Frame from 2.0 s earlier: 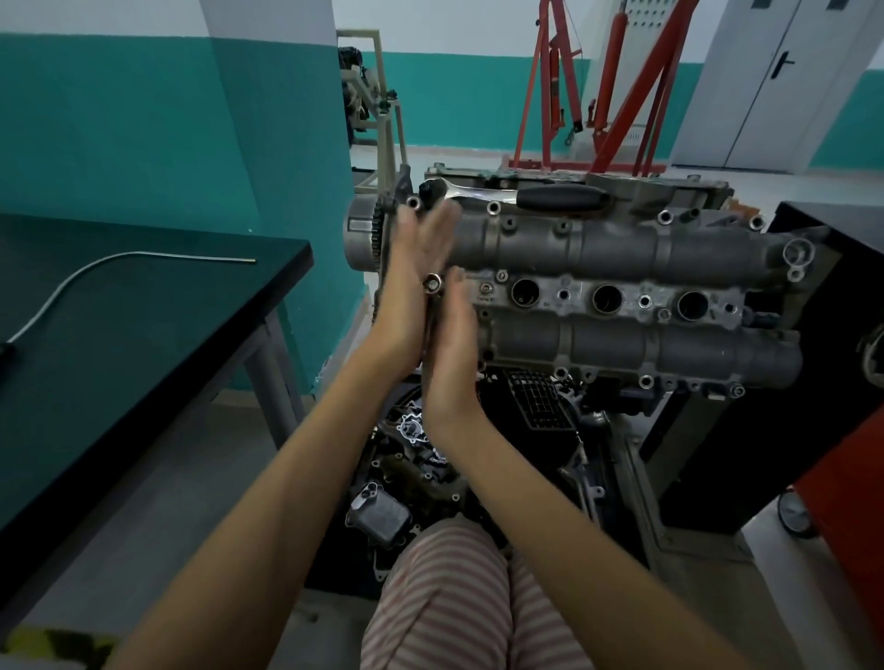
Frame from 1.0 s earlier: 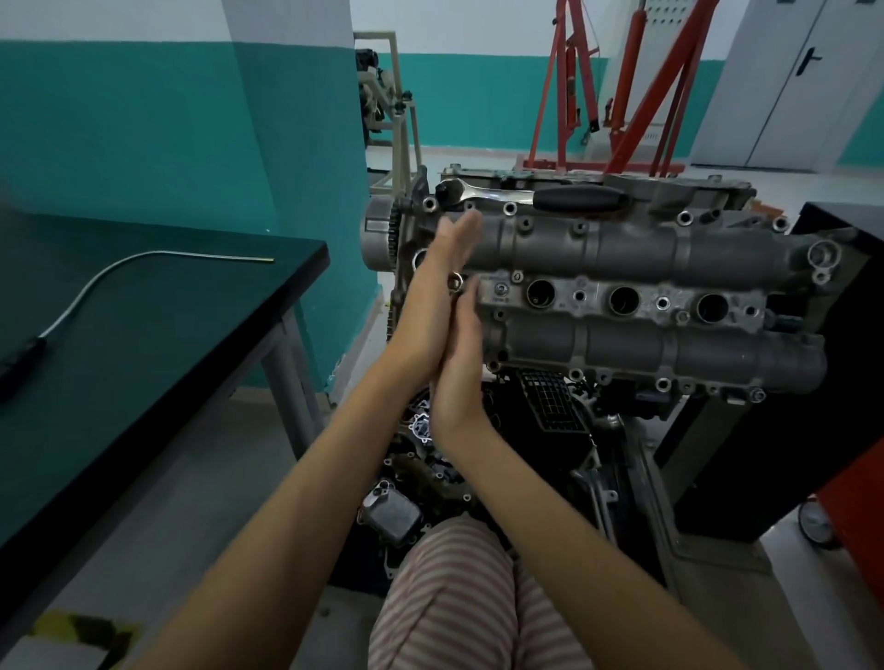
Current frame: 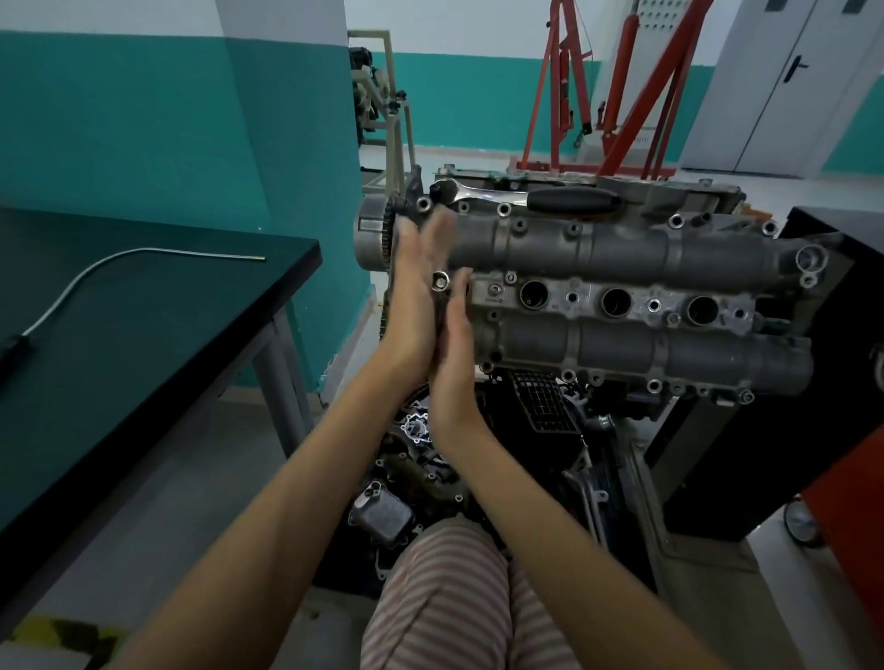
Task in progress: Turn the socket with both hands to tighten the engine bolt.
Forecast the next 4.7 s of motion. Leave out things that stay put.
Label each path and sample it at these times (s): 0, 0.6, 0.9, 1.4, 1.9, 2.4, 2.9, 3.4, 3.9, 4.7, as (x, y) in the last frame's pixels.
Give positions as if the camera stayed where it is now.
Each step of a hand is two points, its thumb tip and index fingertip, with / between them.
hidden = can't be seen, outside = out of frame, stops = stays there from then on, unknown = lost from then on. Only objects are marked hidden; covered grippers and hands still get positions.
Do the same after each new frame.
left hand: (409, 226)/(454, 212) (446, 230)/(479, 222) (427, 265)/(430, 236) (437, 248)/(449, 235) (425, 272)/(438, 264) (403, 262)/(428, 241) (434, 308)/(421, 255) (460, 284)/(449, 276) (452, 284)/(457, 260) (460, 286)/(442, 285)
right hand: (451, 290)/(459, 271) (453, 267)/(455, 249) (477, 240)/(467, 232) (480, 236)/(458, 226) (514, 236)/(482, 232) (502, 236)/(481, 232) (492, 224)/(475, 213) (439, 289)/(458, 279) (440, 294)/(455, 289) (440, 291)/(459, 290)

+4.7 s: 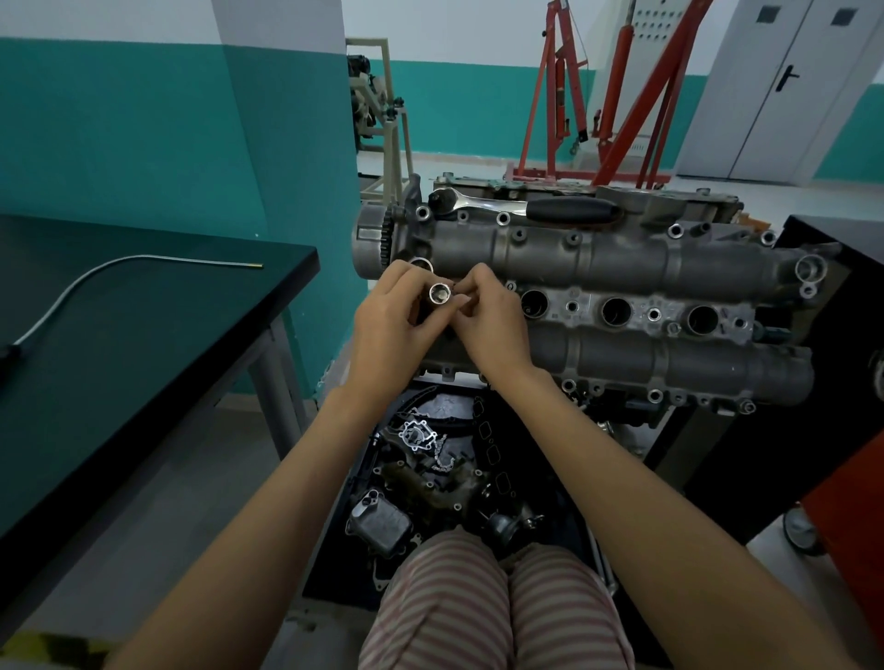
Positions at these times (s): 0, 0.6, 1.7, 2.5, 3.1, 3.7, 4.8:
chrome socket with long extension bar: (439, 294) (445, 291) (445, 286) (443, 276) (446, 289) (448, 291) (450, 280)
left hand: (460, 296)/(441, 295) (461, 290)/(434, 305) (460, 286)/(433, 303) (444, 286)/(440, 277) (464, 288)/(434, 307) (465, 290)/(447, 272) (449, 291)/(449, 273)
right hand: (440, 300)/(458, 300) (433, 303)/(455, 289) (441, 299)/(453, 277) (451, 294)/(445, 274) (440, 300)/(455, 282) (450, 299)/(448, 297) (453, 296)/(443, 273)

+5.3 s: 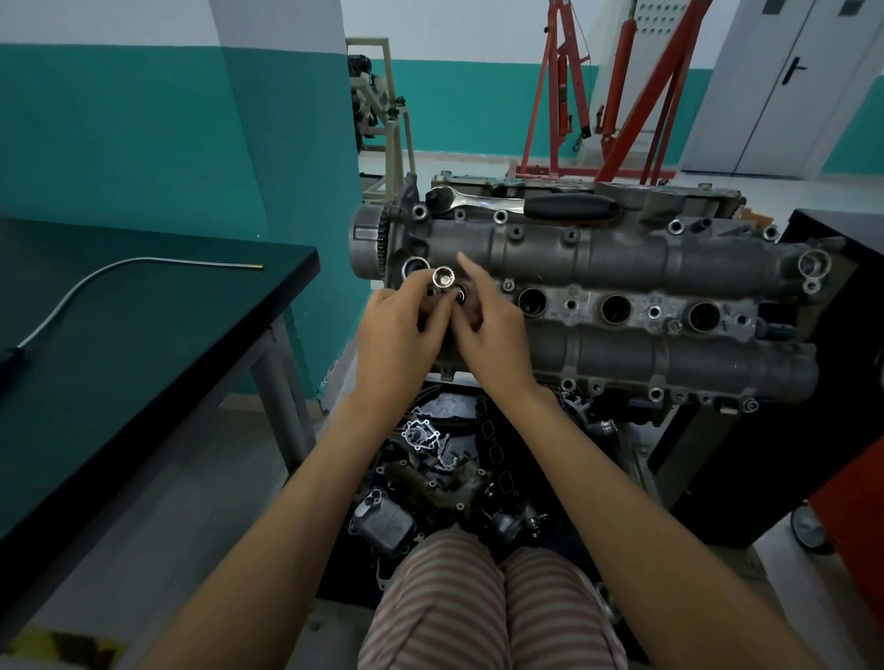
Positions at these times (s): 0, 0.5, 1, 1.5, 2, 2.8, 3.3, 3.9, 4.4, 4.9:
left hand: (447, 292)/(436, 297) (448, 287)/(439, 298) (454, 290)/(426, 310) (451, 292)/(448, 277) (446, 293)/(444, 283) (454, 291)/(436, 306) (450, 290)/(443, 295) (462, 292)/(439, 297) (466, 291)/(445, 291) (464, 281)/(433, 302)
right hand: (447, 299)/(455, 256) (452, 294)/(442, 270) (439, 298)/(456, 304) (445, 300)/(443, 270) (449, 294)/(439, 270) (438, 301)/(455, 277) (452, 295)/(451, 297) (449, 298)/(444, 297) (449, 298)/(458, 305) (436, 301)/(450, 279)

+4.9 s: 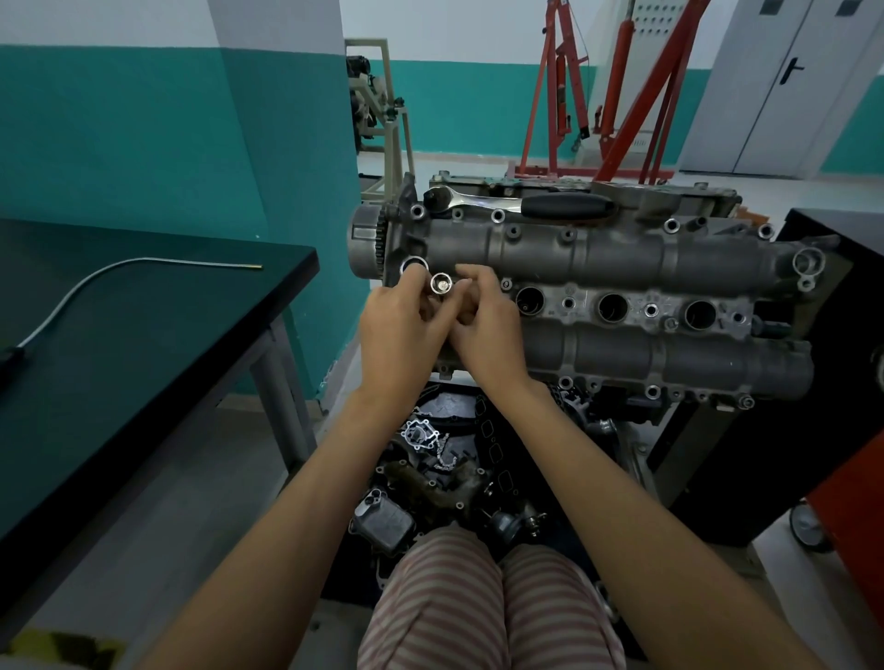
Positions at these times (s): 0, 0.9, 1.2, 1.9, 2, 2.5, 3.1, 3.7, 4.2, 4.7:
chrome socket with long extension bar: (441, 285) (436, 281) (435, 287) (441, 286) (439, 288) (442, 289) (436, 286) (466, 330) (519, 377) (496, 383)
left hand: (461, 280)/(431, 301) (451, 286)/(428, 302) (448, 293)/(441, 260) (457, 286)/(427, 306) (463, 293)/(440, 291) (467, 288)/(435, 293) (456, 256)/(420, 297) (406, 309)/(417, 342) (445, 269)/(478, 301) (464, 239)/(490, 261)
right hand: (434, 300)/(448, 278) (446, 296)/(438, 275) (446, 296)/(440, 288) (441, 301)/(441, 275) (440, 301)/(442, 288) (442, 298)/(442, 293) (473, 284)/(451, 315) (435, 286)/(445, 288) (469, 291)/(463, 324) (459, 244)/(449, 301)

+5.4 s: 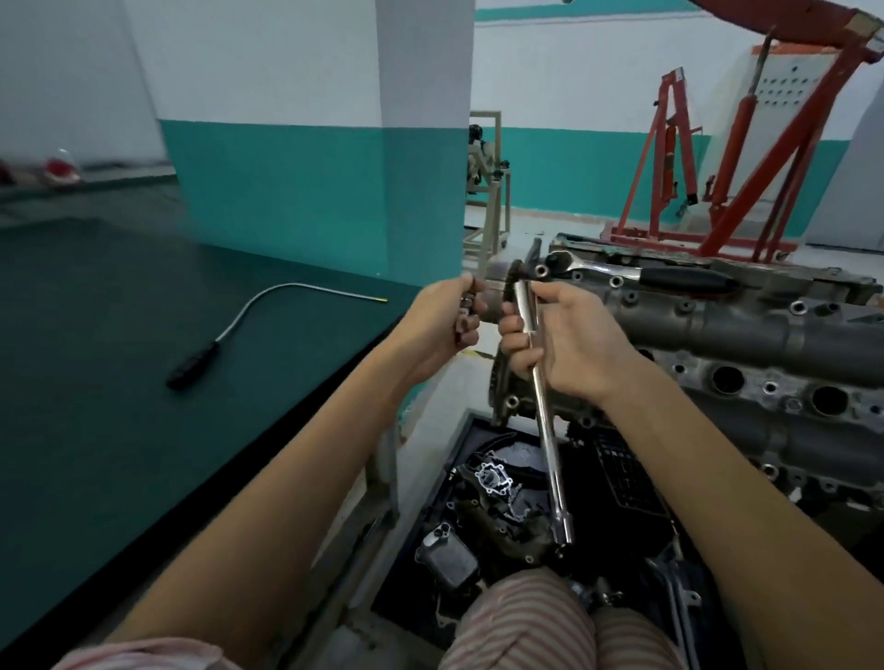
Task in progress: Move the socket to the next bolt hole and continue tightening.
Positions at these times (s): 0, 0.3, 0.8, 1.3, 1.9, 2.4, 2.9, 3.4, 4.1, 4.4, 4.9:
chrome socket with long extension bar: (543, 412) (376, 397) (333, 410) (337, 427) (602, 454) (640, 425) (647, 388) (653, 357) (644, 361) (648, 358) (636, 357)
spark plug: (466, 309) (344, 308) (311, 341) (309, 346) stops
left hand: (470, 285)/(483, 291) (340, 324)/(354, 326) (311, 346)/(315, 340) (343, 311)/(344, 329) (614, 352)/(595, 369) (676, 384)/(645, 397) (681, 314)/(664, 322) (655, 366)/(662, 343) (655, 369)/(649, 359) (684, 375)/(668, 343) (662, 358)/(639, 358)
right hand: (520, 289)/(508, 311) (356, 306)/(348, 319) (314, 343)/(312, 351) (328, 323)/(324, 330) (591, 364)/(581, 356) unknown

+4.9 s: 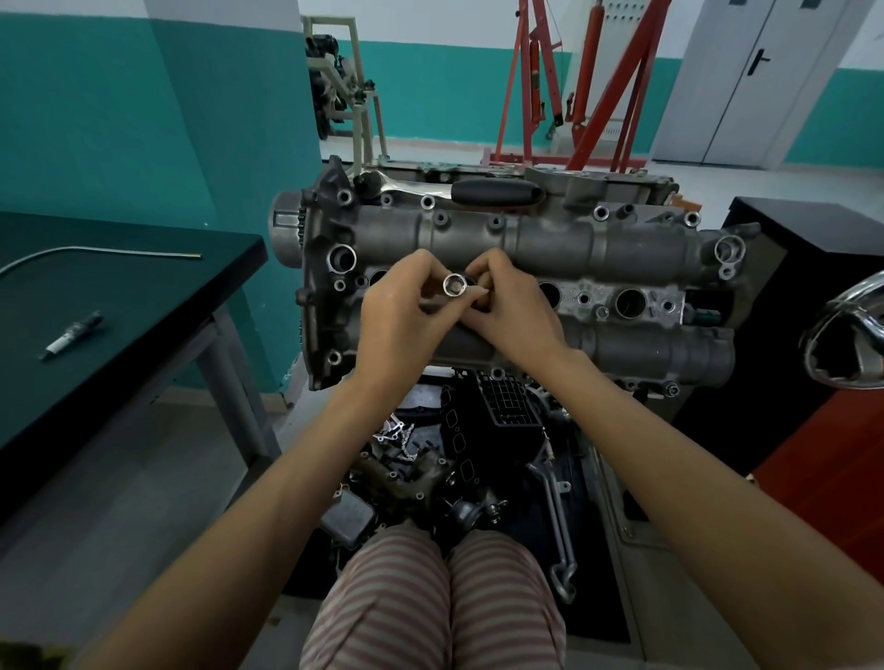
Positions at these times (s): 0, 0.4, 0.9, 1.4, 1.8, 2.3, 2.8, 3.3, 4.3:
left hand: (474, 284)/(447, 288) (467, 293)/(462, 286) (465, 288)/(471, 270) (466, 294)/(468, 270) (462, 295)/(474, 241) (485, 297)/(465, 242) (501, 280)/(470, 232) (516, 250)/(488, 257) (483, 279)/(457, 273)
right hand: (444, 303)/(468, 277) (448, 303)/(471, 285) (449, 303)/(471, 285) (451, 302)/(472, 284) (457, 296)/(467, 287) (460, 299)/(468, 292) (458, 298)/(478, 301) (460, 281)/(465, 280) (461, 280)/(471, 290)

